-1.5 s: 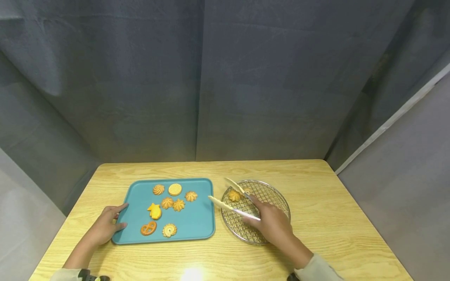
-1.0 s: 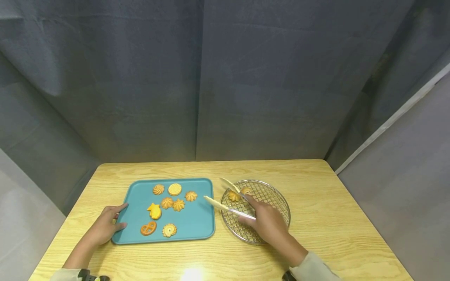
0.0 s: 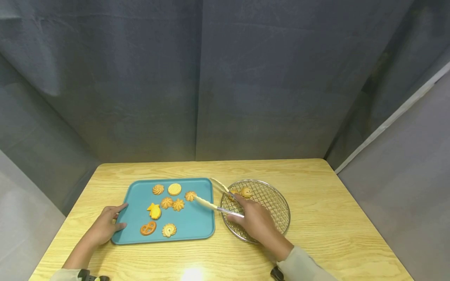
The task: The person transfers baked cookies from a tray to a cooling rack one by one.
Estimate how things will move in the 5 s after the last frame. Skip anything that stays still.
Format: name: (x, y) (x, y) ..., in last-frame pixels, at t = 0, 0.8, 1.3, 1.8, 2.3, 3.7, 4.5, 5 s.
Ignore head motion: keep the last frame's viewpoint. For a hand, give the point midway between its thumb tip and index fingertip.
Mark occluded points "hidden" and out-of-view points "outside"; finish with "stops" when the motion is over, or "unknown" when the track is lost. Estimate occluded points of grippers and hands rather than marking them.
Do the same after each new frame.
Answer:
metal tongs with cream tips: (224, 201) (215, 200) (211, 200) (209, 201) (210, 201) (215, 201) (222, 201) (227, 201)
golden-brown swirl cookie: (191, 197) (191, 197) (191, 197) (191, 195) (191, 195) (196, 194) (202, 193) (207, 192)
right hand: (237, 203) (228, 202) (225, 202) (223, 203) (223, 203) (229, 204) (235, 205) (240, 204)

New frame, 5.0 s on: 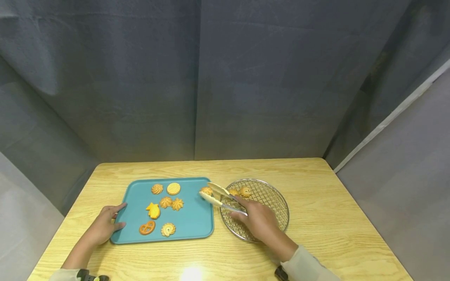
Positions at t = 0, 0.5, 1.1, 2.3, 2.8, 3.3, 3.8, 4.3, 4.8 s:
metal tongs with cream tips: (226, 201) (234, 200) (245, 200) (262, 199) (270, 198) (273, 198) (275, 199) (271, 199) (265, 201)
golden-brown swirl cookie: (206, 191) (214, 190) (224, 187) (243, 185) (251, 185) (255, 185) stops
right hand: (239, 203) (246, 202) (255, 202) (273, 201) (280, 200) (284, 201) (286, 201) (284, 201) (277, 203)

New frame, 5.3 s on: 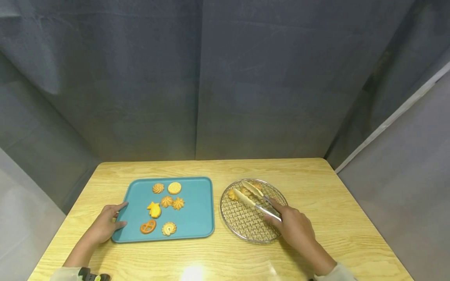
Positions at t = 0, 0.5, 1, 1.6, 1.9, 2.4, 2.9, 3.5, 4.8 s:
metal tongs with cream tips: (259, 201) (251, 202) (240, 205) (226, 210) (218, 212) (208, 218) (201, 222) (193, 228) (190, 227)
right hand: (270, 204) (263, 206) (253, 209) (239, 212) (232, 214) (223, 219) (216, 224) (208, 229) (206, 229)

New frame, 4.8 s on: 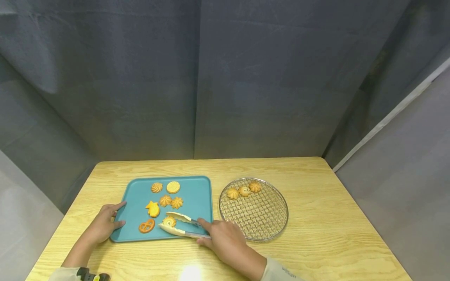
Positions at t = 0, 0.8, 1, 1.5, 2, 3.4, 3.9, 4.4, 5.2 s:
metal tongs with cream tips: (188, 226) (192, 224) (196, 222) (211, 211) (228, 205) (248, 215) (250, 213) stops
pale ridged ring cookie: (169, 222) (176, 216) (179, 212) (196, 200) (213, 194) (234, 202) stops
right hand: (205, 228) (207, 224) (211, 222) (225, 214) (241, 209) (261, 218) (263, 217) (265, 215) (261, 214)

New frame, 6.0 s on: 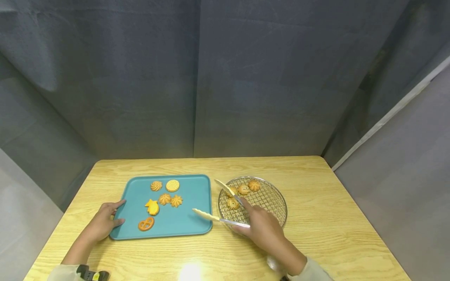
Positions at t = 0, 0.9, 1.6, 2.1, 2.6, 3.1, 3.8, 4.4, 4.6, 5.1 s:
metal tongs with cream tips: (228, 208) (210, 208) (204, 209) (200, 207) (196, 206) (197, 206) (206, 210) (220, 211) (227, 211) (240, 212)
golden star-shaped piped cookie: (176, 201) (176, 201) (176, 201) (176, 201) (176, 201) (178, 199) (185, 202) (199, 201) (203, 200) (218, 199)
right hand: (241, 210) (226, 209) (220, 210) (215, 207) (211, 207) (212, 207) (221, 211) (235, 213) (240, 214) (254, 216)

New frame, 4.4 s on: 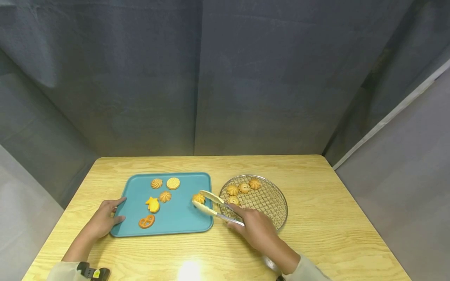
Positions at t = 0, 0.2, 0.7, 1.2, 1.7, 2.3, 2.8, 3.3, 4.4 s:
metal tongs with cream tips: (221, 209) (227, 209) (241, 211) (256, 211) (265, 211) (267, 213) (266, 210) (257, 207) (236, 202)
golden star-shaped piped cookie: (199, 199) (204, 198) (218, 197) (233, 196) (242, 196) (246, 198) stops
right hand: (235, 212) (240, 212) (254, 215) (268, 215) (277, 215) (280, 216) (278, 213) (270, 211) (250, 205)

